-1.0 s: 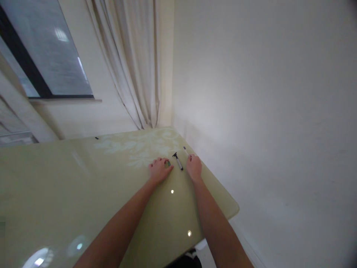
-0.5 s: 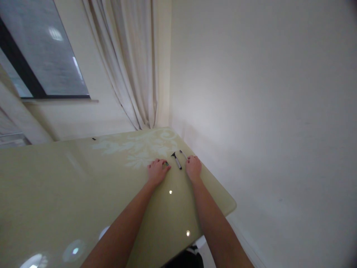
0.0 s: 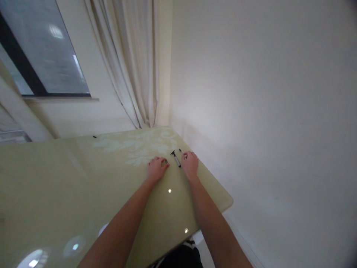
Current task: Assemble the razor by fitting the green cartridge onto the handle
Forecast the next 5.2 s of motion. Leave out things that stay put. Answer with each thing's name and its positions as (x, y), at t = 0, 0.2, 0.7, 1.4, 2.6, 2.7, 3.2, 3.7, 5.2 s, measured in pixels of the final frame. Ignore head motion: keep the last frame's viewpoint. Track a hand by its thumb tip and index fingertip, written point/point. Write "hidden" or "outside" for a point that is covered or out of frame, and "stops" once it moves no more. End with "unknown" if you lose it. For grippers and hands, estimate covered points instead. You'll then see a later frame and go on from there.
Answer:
black and silver razor handle: (177, 159) (176, 158) (175, 158) (141, 163) (128, 171) (128, 171) (126, 170) (125, 172) (146, 177)
green razor cartridge: (165, 162) (165, 162) (113, 174) (111, 176) (107, 176) stops
green razor cartridge: (172, 152) (173, 152) (172, 153) (135, 158) (125, 162) (125, 162) (122, 164) (121, 164) (137, 173)
white toothbrush with dark bristles: (183, 154) (183, 154) (183, 154) (183, 154) (150, 162) (139, 163) (134, 165) stops
left hand: (167, 164)/(165, 161) (167, 164)/(166, 160) (113, 174)/(114, 171) (113, 176)/(115, 172) (118, 179)/(125, 173) (124, 181)/(134, 174) (126, 185)/(135, 181) (124, 183)/(129, 177) (138, 177)/(140, 167)
right hand: (184, 155)/(184, 155) (177, 158)/(179, 158) (177, 160)/(176, 160) (142, 166)/(142, 165) (159, 163)/(155, 160) (148, 164)/(144, 162) (140, 169)/(138, 163) (143, 169)/(145, 165) (144, 172)/(145, 184)

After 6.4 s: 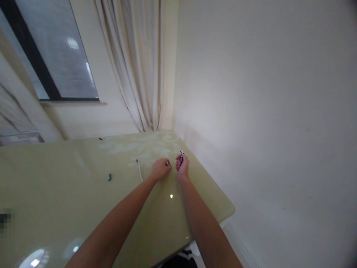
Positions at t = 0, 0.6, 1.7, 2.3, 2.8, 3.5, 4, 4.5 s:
black and silver razor handle: (181, 159) (177, 159) (146, 175) (145, 179) (149, 175) (145, 180) stops
green razor cartridge: (109, 177) (109, 177) (137, 178) (135, 182) (131, 176) (132, 177) stops
left hand: (172, 164)/(169, 160) (156, 167)/(156, 170) (139, 182)/(140, 173) (136, 180)/(138, 188) (133, 180)/(136, 171) (134, 182)/(137, 172) stops
right hand: (182, 153)/(177, 159) (177, 152)/(173, 158) (138, 178)/(139, 181) (138, 183)/(140, 181) (144, 174)/(140, 175) (140, 178)/(138, 184) (139, 179)/(138, 186) (138, 180)/(140, 189)

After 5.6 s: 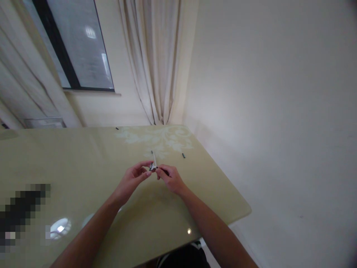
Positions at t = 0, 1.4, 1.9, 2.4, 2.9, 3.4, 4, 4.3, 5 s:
black and silver razor handle: (161, 170) (192, 152) (190, 152) (191, 157) stops
green razor cartridge: (151, 167) (188, 149) stops
green razor cartridge: (184, 156) (184, 156) (184, 156) (184, 156) (173, 162) (159, 170) (162, 172) (162, 173) (156, 170)
white toothbrush with dark bristles: (155, 159) (155, 159) (154, 163) (203, 143) (191, 147) (165, 163) (167, 161) (165, 161) (163, 163)
left hand: (151, 171)/(152, 163) (160, 180)/(161, 175) (149, 173)/(146, 181) (182, 163)/(181, 161) (175, 160)/(173, 159) (159, 174)/(159, 168) (161, 178)/(160, 173) (162, 178)/(162, 172) (156, 172)/(157, 165)
right hand: (156, 169)/(154, 176) (190, 153)/(190, 154) (188, 150)/(188, 152) (195, 142)/(194, 152) (186, 147)/(184, 153) (159, 172)/(160, 177) (164, 171)/(166, 174) (161, 174)/(163, 176) (166, 167)/(164, 170)

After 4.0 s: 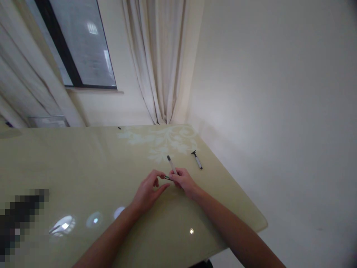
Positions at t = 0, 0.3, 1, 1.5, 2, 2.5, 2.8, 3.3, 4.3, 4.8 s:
green razor cartridge: (167, 178) (167, 179) (161, 175) (157, 173) (157, 173) (155, 171) (156, 170) (153, 168) (150, 166) (150, 165)
white toothbrush with dark bristles: (173, 167) (171, 169) (169, 170) (168, 173) (167, 173) (166, 174) (167, 172) (164, 177) (164, 171) (164, 171)
left hand: (165, 183)/(165, 178) (167, 184)/(166, 177) (160, 176)/(161, 169) (157, 175)/(159, 166) (157, 175)/(158, 167) (156, 173)/(158, 166) (156, 173)/(157, 165) (154, 171)/(155, 164) (151, 168)/(151, 162) (152, 168)/(152, 162)
right hand: (168, 176)/(171, 178) (165, 179)/(167, 181) (171, 172)/(168, 174) (170, 172)/(170, 178) (169, 172)/(172, 180) (168, 171)/(169, 178) (167, 171)/(168, 178) (165, 173)/(166, 177) (162, 168)/(164, 173) (163, 168)/(164, 173)

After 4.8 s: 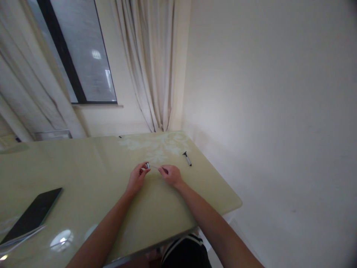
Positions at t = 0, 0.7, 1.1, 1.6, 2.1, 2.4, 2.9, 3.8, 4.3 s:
green razor cartridge: (147, 165) (148, 165) (148, 165) (147, 165) (149, 166) (149, 167) (150, 168) (148, 166) (153, 171)
white toothbrush with dark bristles: (158, 168) (159, 167) (159, 168) (159, 168) (159, 167) (158, 169) (159, 169) (158, 171) (186, 144)
left hand: (149, 168)/(149, 163) (149, 168)/(149, 163) (149, 168)/(149, 163) (150, 167)/(150, 163) (151, 168)/(151, 163) (151, 169)/(152, 164) (152, 170)/(152, 165) (150, 168)/(150, 164) (155, 173)/(154, 167)
right hand: (159, 168)/(161, 173) (160, 168)/(162, 174) (160, 169)/(162, 174) (160, 168)/(163, 174) (161, 168)/(163, 173) (160, 168)/(163, 173) (160, 168)/(163, 173) (159, 170)/(162, 174) (187, 145)/(184, 148)

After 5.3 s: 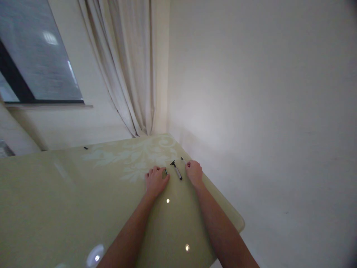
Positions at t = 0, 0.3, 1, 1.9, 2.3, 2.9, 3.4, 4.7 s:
black and silver razor handle: (177, 171) (177, 171) (174, 168) (108, 185) (109, 191) (109, 191) (109, 191) (114, 187)
green razor cartridge: (172, 162) (172, 162) (171, 163) (107, 180) (107, 180) (107, 180) (107, 180) (116, 171)
green razor cartridge: (166, 173) (165, 171) (135, 186) (87, 196) (88, 195) (87, 196) (85, 198) (82, 199)
white toothbrush with dark bristles: (186, 164) (185, 163) (188, 168) (188, 168) (188, 168) (168, 166) (125, 180) (124, 188)
left hand: (168, 174)/(166, 169) (168, 172)/(162, 170) (133, 187)/(131, 188) (92, 195)/(91, 193) (93, 193)/(92, 192) (93, 191)/(88, 196) (91, 192)/(87, 198) (116, 195)/(115, 201)
right hand: (188, 165)/(186, 166) (185, 164)/(186, 164) (176, 170)/(173, 166) (110, 190)/(109, 185) (147, 170)/(147, 168) (173, 168)/(170, 165) (129, 184)/(126, 180) (138, 184)/(134, 190)

